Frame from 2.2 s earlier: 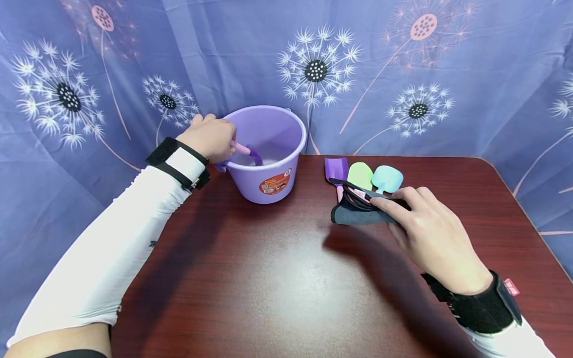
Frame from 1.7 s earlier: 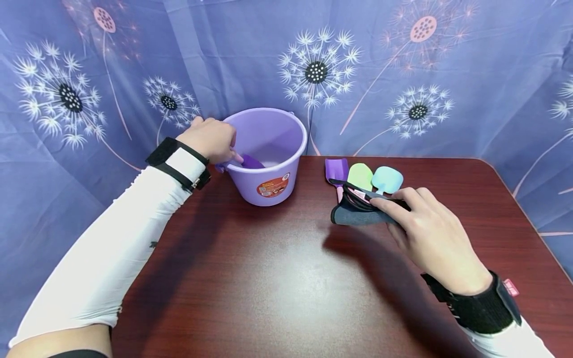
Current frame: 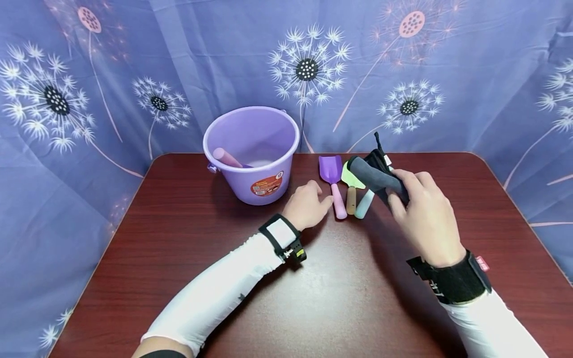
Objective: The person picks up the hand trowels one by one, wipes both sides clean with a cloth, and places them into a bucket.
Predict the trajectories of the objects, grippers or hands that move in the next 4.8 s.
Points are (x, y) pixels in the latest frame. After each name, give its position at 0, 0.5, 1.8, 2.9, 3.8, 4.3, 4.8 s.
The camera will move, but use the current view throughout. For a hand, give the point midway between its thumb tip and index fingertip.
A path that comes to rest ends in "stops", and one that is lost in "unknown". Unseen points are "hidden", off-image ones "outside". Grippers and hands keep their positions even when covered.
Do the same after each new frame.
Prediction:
purple square trowel with pink handle: (334, 185) (333, 184) (325, 186) (304, 213) (299, 196) (306, 188) (308, 187)
folded gray and pink cloth: (377, 174) (375, 176) (366, 171) (339, 208) (348, 187) (340, 186) (335, 197)
left hand: (329, 195) (340, 197) (315, 197) (287, 228) (283, 214) (291, 209) (290, 209)
right hand: (396, 180) (395, 182) (391, 177) (359, 203) (371, 190) (363, 192) (350, 200)

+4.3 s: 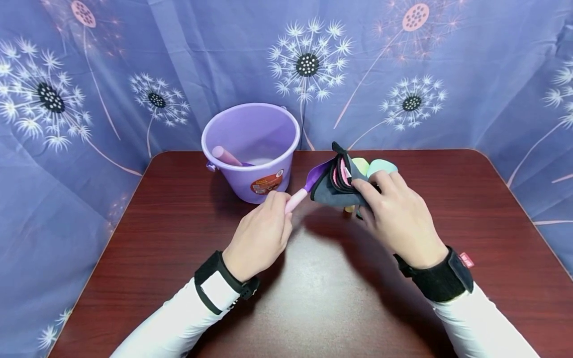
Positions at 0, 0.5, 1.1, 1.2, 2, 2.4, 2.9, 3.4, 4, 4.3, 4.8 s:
folded gray and pink cloth: (341, 185) (336, 196) (339, 200) (340, 201) (353, 189) (352, 185) (344, 190) (338, 198) (335, 207) stops
right hand: (364, 191) (352, 199) (360, 196) (362, 194) (375, 185) (378, 187) (367, 194) (356, 199) (352, 204) (352, 206) (354, 197)

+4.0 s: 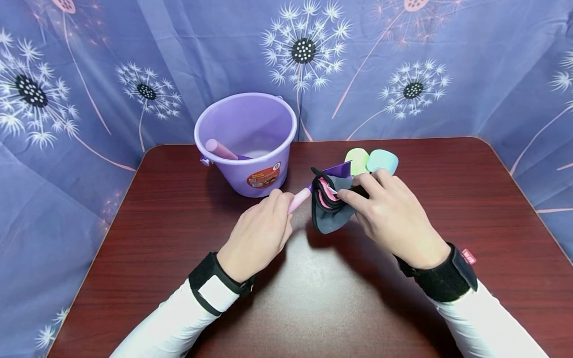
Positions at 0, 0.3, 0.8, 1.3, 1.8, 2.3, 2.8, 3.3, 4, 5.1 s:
folded gray and pink cloth: (334, 201) (334, 202) (334, 199) (342, 192) (352, 183) (355, 179) (351, 178) (341, 188) (336, 198) (348, 191)
right hand: (351, 198) (351, 200) (353, 191) (358, 183) (373, 175) (383, 173) (376, 182) (361, 189) (352, 194) (372, 182)

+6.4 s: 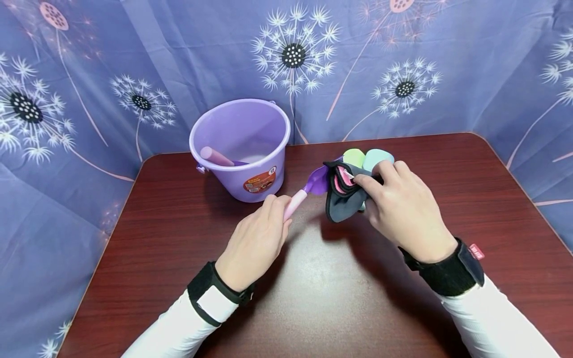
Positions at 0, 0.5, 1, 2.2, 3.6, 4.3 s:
purple square trowel with pink handle: (306, 189) (307, 188) (298, 185) (314, 203) (315, 194) (313, 193)
folded gray and pink cloth: (348, 189) (333, 202) (333, 208) (339, 198) (354, 176) (343, 187)
right hand: (369, 185) (352, 197) (349, 202) (363, 186) (380, 173) (366, 183)

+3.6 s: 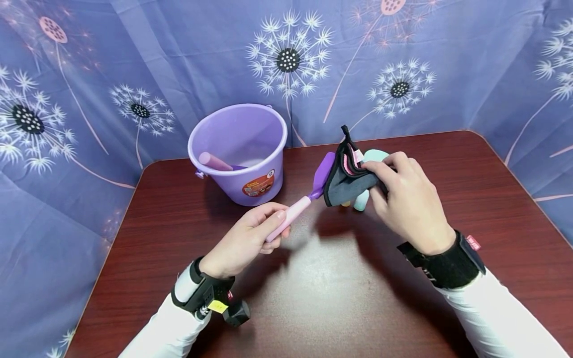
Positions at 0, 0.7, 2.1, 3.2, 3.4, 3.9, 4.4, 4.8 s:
purple square trowel with pink handle: (312, 196) (310, 194) (301, 187) (306, 190) stops
folded gray and pink cloth: (350, 177) (339, 188) (340, 191) (351, 182) (349, 182) (339, 192) (331, 201) (330, 205)
right hand: (375, 174) (362, 184) (360, 181) (371, 174) (370, 178) (358, 189) (351, 197) (350, 199)

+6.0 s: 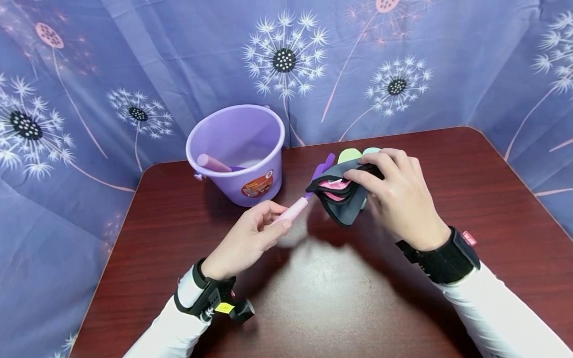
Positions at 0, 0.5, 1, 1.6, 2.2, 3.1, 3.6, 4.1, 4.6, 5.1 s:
folded gray and pink cloth: (343, 190) (353, 183) (353, 176) (343, 184) (335, 193) (331, 196) (343, 187) (350, 182) (351, 180) (345, 184)
right hand: (364, 177) (375, 169) (374, 167) (363, 178) (355, 185) (346, 188) (356, 178) (366, 174) (370, 173) (365, 181)

